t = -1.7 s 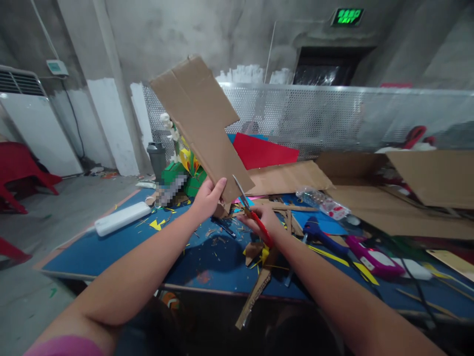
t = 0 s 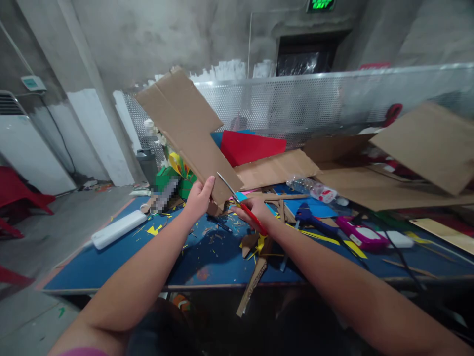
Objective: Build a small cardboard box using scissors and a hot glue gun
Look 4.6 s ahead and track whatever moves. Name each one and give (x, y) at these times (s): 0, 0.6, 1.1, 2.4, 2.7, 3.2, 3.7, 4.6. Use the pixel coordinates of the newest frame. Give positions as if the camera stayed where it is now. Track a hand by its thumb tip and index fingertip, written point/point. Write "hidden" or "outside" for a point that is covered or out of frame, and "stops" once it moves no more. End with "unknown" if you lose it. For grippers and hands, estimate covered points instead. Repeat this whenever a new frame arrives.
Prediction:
right hand: (226, 210)/(243, 216) (226, 213)/(245, 218) (225, 216)/(236, 220) (227, 209)/(236, 213) (226, 210)/(231, 218) stops

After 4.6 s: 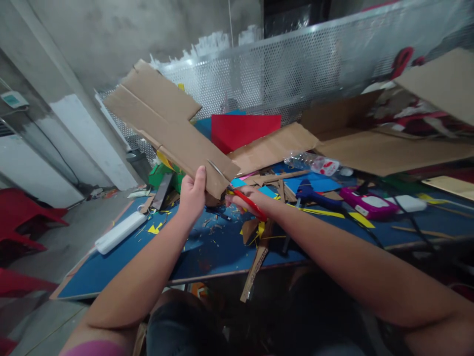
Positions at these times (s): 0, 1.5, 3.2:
L-shaped cardboard piece: (173, 131) (159, 130) (172, 138)
left hand: (202, 165)/(210, 166) (197, 163)/(206, 176) (191, 161)/(197, 165)
right hand: (220, 200)/(228, 207) (219, 200)/(246, 205) (219, 210)/(226, 208)

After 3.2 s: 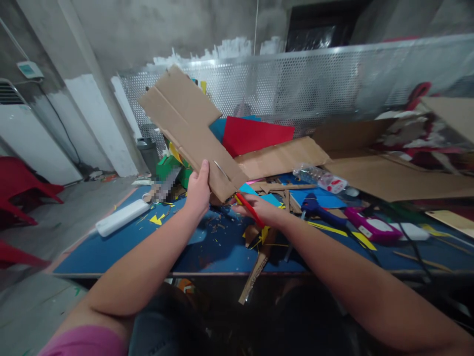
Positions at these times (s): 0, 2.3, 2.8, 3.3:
red-handled scissors: (238, 194) (246, 195) stops
left hand: (207, 157)/(210, 162) (215, 161)/(222, 166) stops
right hand: (227, 209)/(232, 209) (231, 204)/(240, 209) (233, 206)/(237, 206) (238, 204)/(247, 211)

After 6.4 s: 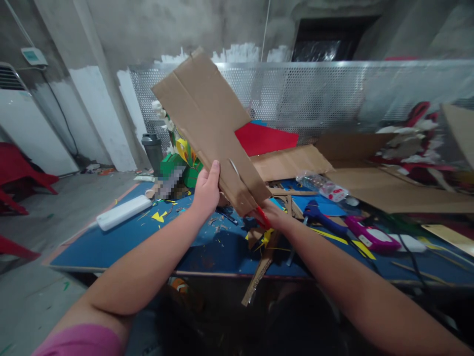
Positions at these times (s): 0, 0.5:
right hand: (239, 212)/(234, 208) (239, 206)/(248, 213)

